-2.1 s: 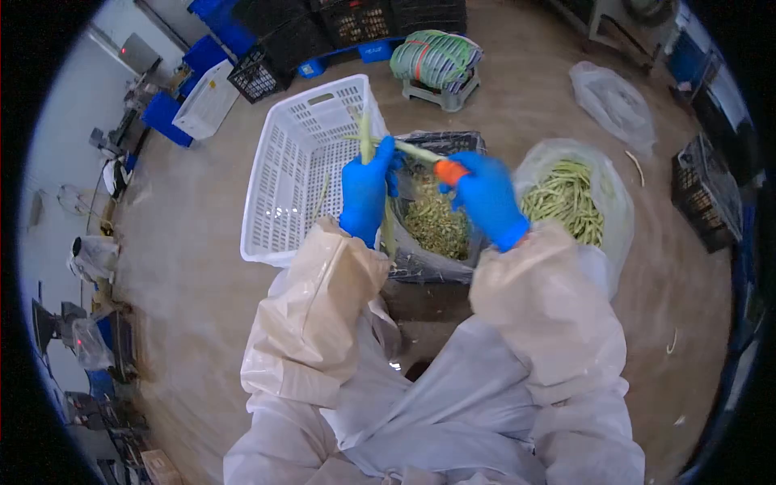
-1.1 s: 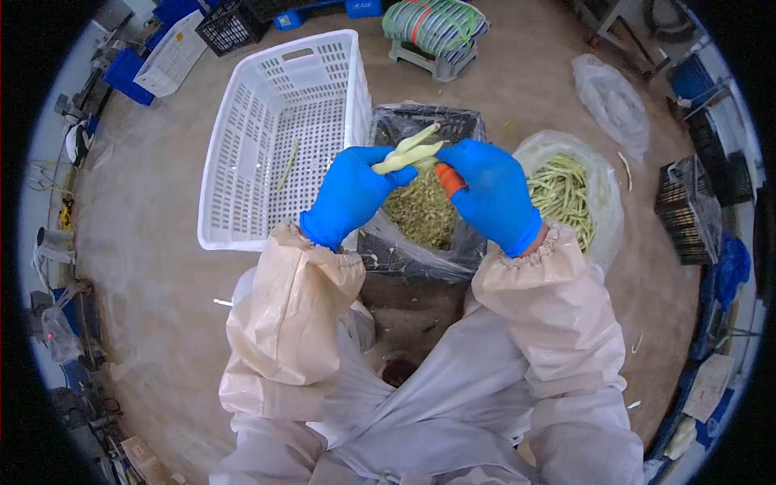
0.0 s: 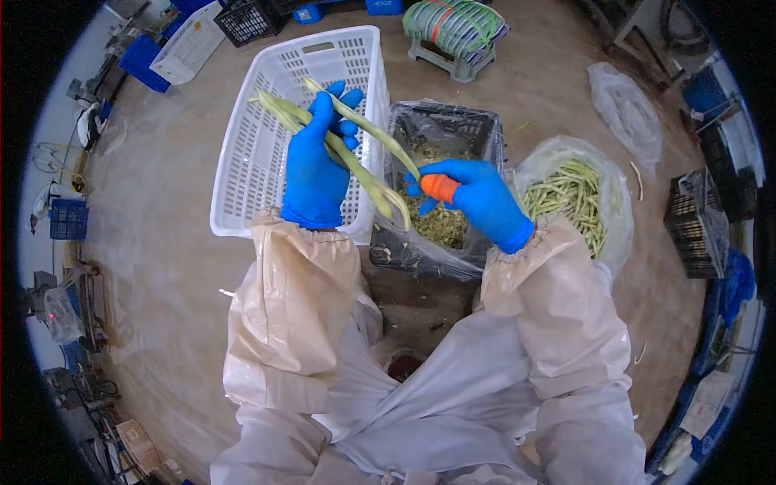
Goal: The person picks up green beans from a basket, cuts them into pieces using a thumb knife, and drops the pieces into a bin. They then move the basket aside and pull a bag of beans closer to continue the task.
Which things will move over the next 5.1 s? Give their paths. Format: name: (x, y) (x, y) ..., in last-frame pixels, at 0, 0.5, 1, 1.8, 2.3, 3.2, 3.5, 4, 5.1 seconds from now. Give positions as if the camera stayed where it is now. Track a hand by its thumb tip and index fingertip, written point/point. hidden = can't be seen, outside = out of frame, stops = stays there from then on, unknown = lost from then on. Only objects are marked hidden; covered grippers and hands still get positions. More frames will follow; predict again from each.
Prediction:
small bunch of green beans: (333, 148) (410, 144) (423, 157) (361, 164) (376, 151) (248, 143) (316, 156) (405, 181) (356, 145)
green bean pod: (367, 126) (429, 123) (442, 159) (405, 168) (405, 169) (286, 122) (298, 141) (321, 178) (321, 178)
green bean pod: hidden hidden hidden hidden hidden hidden hidden (426, 158) (387, 131)
left hand: (323, 96)/(342, 87) (419, 151)/(412, 140) (441, 174)/(432, 167) (377, 117)/(389, 115) (414, 143)/(411, 139) (244, 96)/(250, 90) (313, 98)/(333, 102) (429, 152)/(440, 150) (339, 109)/(361, 120)
right hand: (433, 179)/(421, 175) (479, 164)/(475, 154) (463, 169)/(463, 160) (479, 183)/(464, 180) (495, 142)/(487, 113) (481, 151)/(476, 136) (472, 142)/(471, 120) (480, 135)/(474, 117) (435, 172)/(433, 152)

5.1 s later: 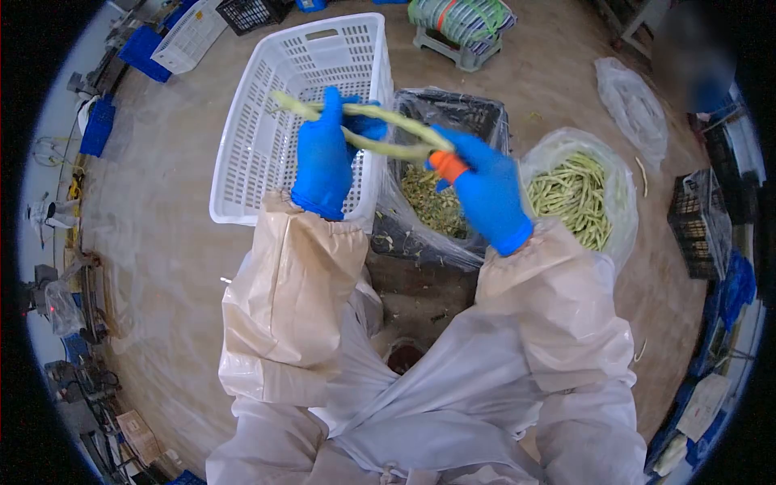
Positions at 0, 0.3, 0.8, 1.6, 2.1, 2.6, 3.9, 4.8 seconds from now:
small bunch of green beans: (358, 131) (412, 125) (416, 136) (415, 144) (308, 119) (336, 132) (416, 139) (239, 148)
green bean pod: (390, 118) (435, 133) (438, 133) (432, 152) (327, 103) (357, 101) (438, 145) (242, 116)
left hand: (341, 95)/(364, 106) (430, 140)/(418, 115) (427, 152)/(413, 141) (442, 151)/(439, 147) (277, 83)/(292, 71) (307, 84)/(324, 71) (438, 152)/(432, 139) (220, 93)/(221, 89)
right hand: (439, 160)/(437, 139) (472, 147)/(460, 136) (488, 126)/(483, 102) (488, 127)/(474, 125) (514, 122)/(507, 116) (433, 167)/(428, 156) (461, 158)/(452, 137) (495, 129)/(498, 110)

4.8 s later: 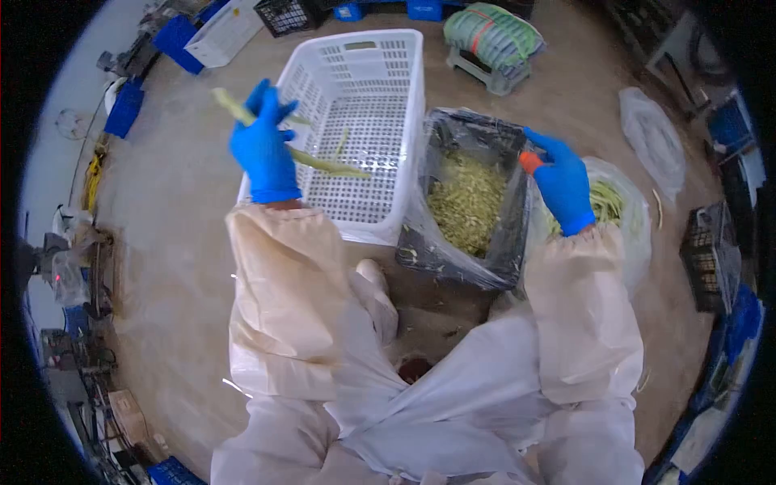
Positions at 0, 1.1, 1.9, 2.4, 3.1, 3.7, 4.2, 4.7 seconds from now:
small bunch of green beans: (285, 147) (467, 170) (375, 118) (393, 116) (476, 173) (369, 97) (339, 102) hidden
green bean pod: (289, 116) (343, 187) stops
left hand: (273, 91)/(271, 87) (477, 178)/(481, 157) (304, 89)/(318, 79) (306, 98)/(323, 89) (475, 178)/(481, 165) (283, 84)/(287, 79) (284, 96)/(279, 86) (379, 109)/(376, 97)
right hand: (527, 155)/(530, 138) (503, 181)/(500, 168) (520, 164)/(523, 153) (473, 182)/(465, 165) (496, 188)/(493, 178) (517, 158)/(509, 155) (487, 194)/(492, 184) (611, 231)/(605, 230)

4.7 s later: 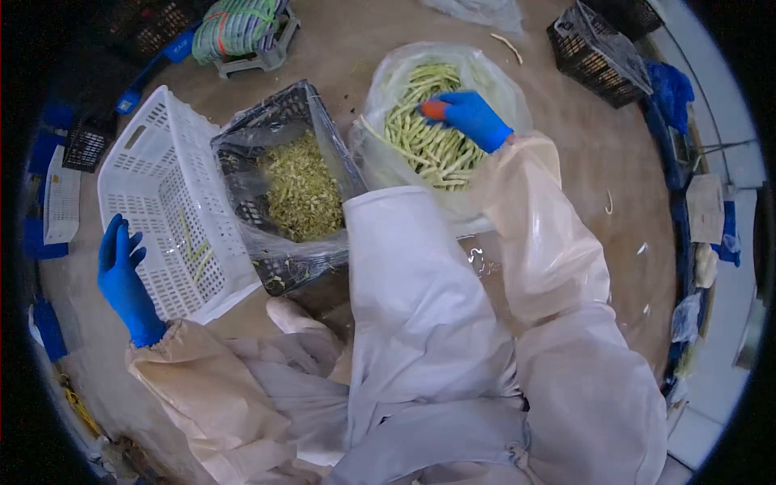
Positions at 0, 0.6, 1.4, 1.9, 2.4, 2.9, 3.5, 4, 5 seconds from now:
large handful of green beans: hidden hidden hidden hidden (460, 178) (472, 136) (421, 152) (434, 146) (438, 157)
left hand: (123, 231)/(121, 217) (167, 203)/(165, 193) (171, 207)/(167, 194) (169, 217)/(165, 201) (181, 211)/(176, 195) (176, 215)/(172, 201) (180, 216)/(177, 202) (183, 220)/(178, 204) (195, 220)/(192, 206)
right hand: (430, 112)/(427, 115) (472, 154)/(472, 160) (480, 159)/(474, 165) (467, 165)/(473, 167) (437, 175)/(449, 176) (463, 151)/(474, 143) (428, 159)/(427, 147) (435, 159)/(443, 149) (437, 170)/(447, 156)

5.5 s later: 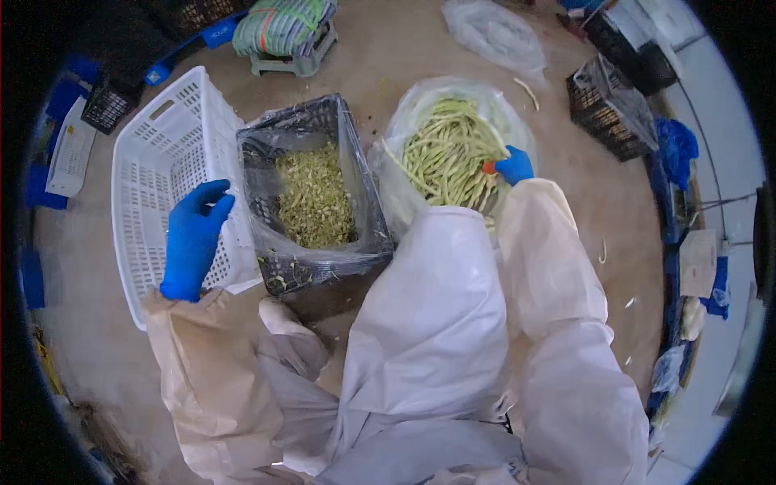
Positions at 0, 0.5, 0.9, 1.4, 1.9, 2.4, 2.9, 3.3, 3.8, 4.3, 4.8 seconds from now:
large handful of green beans: (497, 158) (340, 91) (232, 219) (189, 226) (214, 220) (207, 204) (222, 203) (159, 229) (165, 214) (226, 184) (205, 184)
left hand: (227, 201)/(225, 186) (207, 177)/(250, 142) (202, 176)/(229, 161) (165, 198)/(180, 184) (236, 199)/(231, 193) (216, 204)/(207, 189) (238, 209)/(230, 201) (140, 196)/(157, 176) (140, 199)/(157, 186) (229, 195)/(223, 178) (213, 190)/(206, 177)
right hand: (488, 165)/(492, 153) (328, 101)/(309, 105) (216, 185)/(205, 205) (286, 107)/(263, 127) (274, 88)/(267, 87) (276, 156)/(266, 149) (271, 145)/(270, 138) (269, 164)/(260, 154) (256, 195)/(242, 189) (263, 192)/(252, 187) (238, 181)/(234, 177)

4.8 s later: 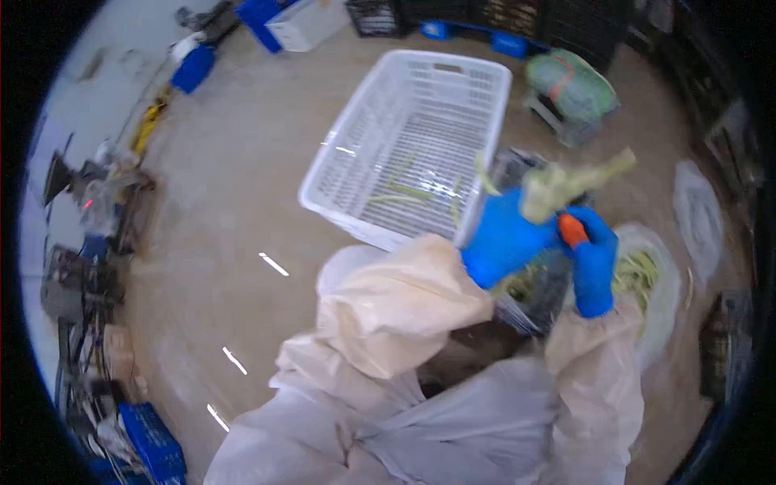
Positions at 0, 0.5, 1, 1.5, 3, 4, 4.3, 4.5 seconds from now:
large handful of green beans: (543, 200) (411, 147) (498, 198) (501, 219) (461, 173) (510, 195) (523, 202) (525, 205)
left hand: (555, 216)/(553, 200) (411, 110)/(416, 106) (518, 172)/(518, 175) (535, 210)/(524, 207) (467, 128)/(473, 118) (540, 208)/(537, 190) (543, 219)/(537, 204) (541, 222)/(533, 210)
right hand: (565, 223)/(560, 215) (582, 222)/(583, 207) (541, 233)/(534, 222) (597, 209)/(595, 203) (578, 222)/(575, 205) (579, 218)/(570, 212) (575, 219)/(572, 203) (562, 232)/(561, 211)

